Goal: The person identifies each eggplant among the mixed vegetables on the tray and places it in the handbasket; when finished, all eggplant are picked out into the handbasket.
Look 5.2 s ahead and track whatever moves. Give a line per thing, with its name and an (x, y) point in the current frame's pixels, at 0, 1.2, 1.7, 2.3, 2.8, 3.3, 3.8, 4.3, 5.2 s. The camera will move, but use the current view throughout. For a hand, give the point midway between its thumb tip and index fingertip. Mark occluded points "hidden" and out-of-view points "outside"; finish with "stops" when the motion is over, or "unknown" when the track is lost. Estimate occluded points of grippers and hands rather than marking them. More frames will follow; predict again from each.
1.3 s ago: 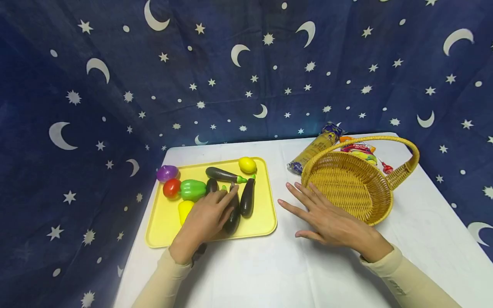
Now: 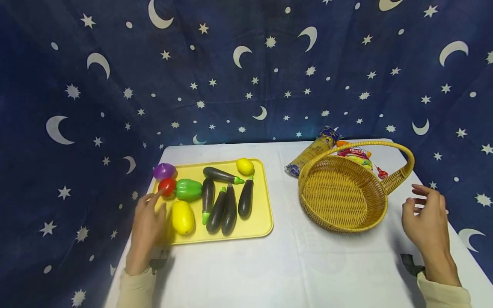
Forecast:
wicker handbasket: (344, 192) (341, 193) (335, 193) (334, 197) (324, 191) (320, 189) (316, 189) stops
left hand: (165, 199) (142, 221) stops
right hand: (419, 193) (388, 192) (383, 194) (379, 196) (370, 185) (364, 182) (362, 181) (296, 193) (241, 194)

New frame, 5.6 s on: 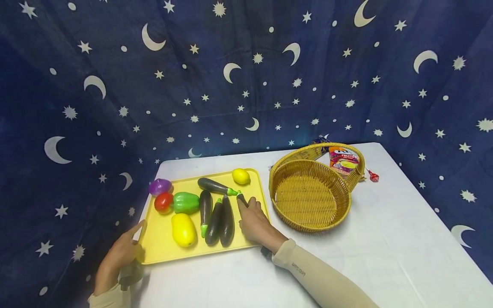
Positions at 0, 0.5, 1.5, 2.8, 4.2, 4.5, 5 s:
dark eggplant with green stem: (243, 204) (243, 206) (305, 183) (299, 185) stops
dark eggplant with dark tip: (227, 222) (227, 222) (227, 222) (227, 222) (225, 209) (227, 210) (230, 213)
right hand: (241, 210) (246, 210) (312, 185) (305, 176) (226, 213) (230, 217) (236, 218)

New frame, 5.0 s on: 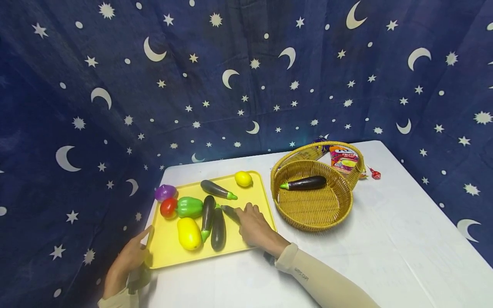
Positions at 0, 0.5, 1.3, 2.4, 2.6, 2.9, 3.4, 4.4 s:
dark eggplant with dark tip: (234, 215) (244, 217) (299, 198) stops
right hand: (239, 220) (252, 220) (310, 200) (311, 186) (310, 184) (309, 189) (308, 188) (305, 185)

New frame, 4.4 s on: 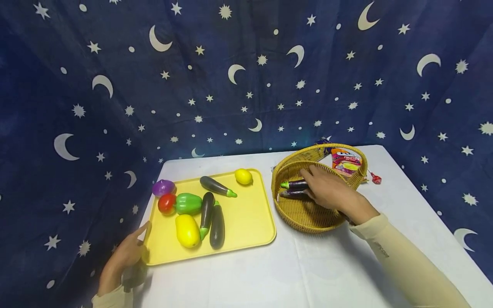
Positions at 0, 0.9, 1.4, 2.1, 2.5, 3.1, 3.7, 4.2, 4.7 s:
dark eggplant with green stem: (217, 226) (217, 226) (215, 222) (225, 214) (228, 210) (260, 207) (312, 195) (312, 199) (310, 200)
right hand: (306, 186) (219, 217) (211, 223) (224, 219) (229, 215) (263, 210) (316, 198) (317, 202) (314, 202)

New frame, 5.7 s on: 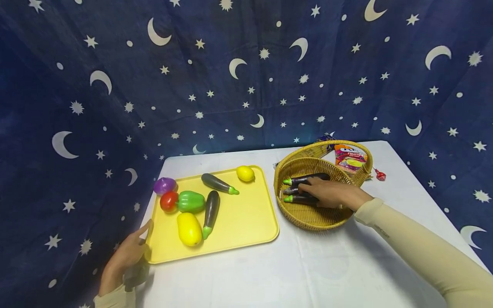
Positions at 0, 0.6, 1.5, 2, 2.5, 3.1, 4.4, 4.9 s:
dark eggplant with green stem: (218, 183) (218, 183) (218, 183) (214, 183) (214, 184) (219, 176) (299, 196) (319, 199)
right hand: (311, 201) (311, 197) (228, 179) (212, 181) (214, 182) (219, 175) (302, 197) (321, 198)

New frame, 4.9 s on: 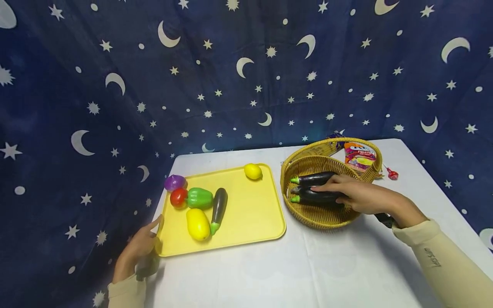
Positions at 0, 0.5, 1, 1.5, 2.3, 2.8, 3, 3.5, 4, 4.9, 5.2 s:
dark eggplant with green stem: (326, 197) (319, 210) (319, 209) (318, 210) (322, 210) stops
dark eggplant with green stem: (220, 208) (220, 208) (220, 208) (220, 208) (220, 208) (220, 208) (220, 208) (218, 209) (218, 210) (233, 204) (243, 203)
right hand: (328, 196) (322, 212) (323, 207) (323, 205) (296, 202) (228, 197) (219, 201) (220, 205) (218, 206) (241, 203) (251, 205)

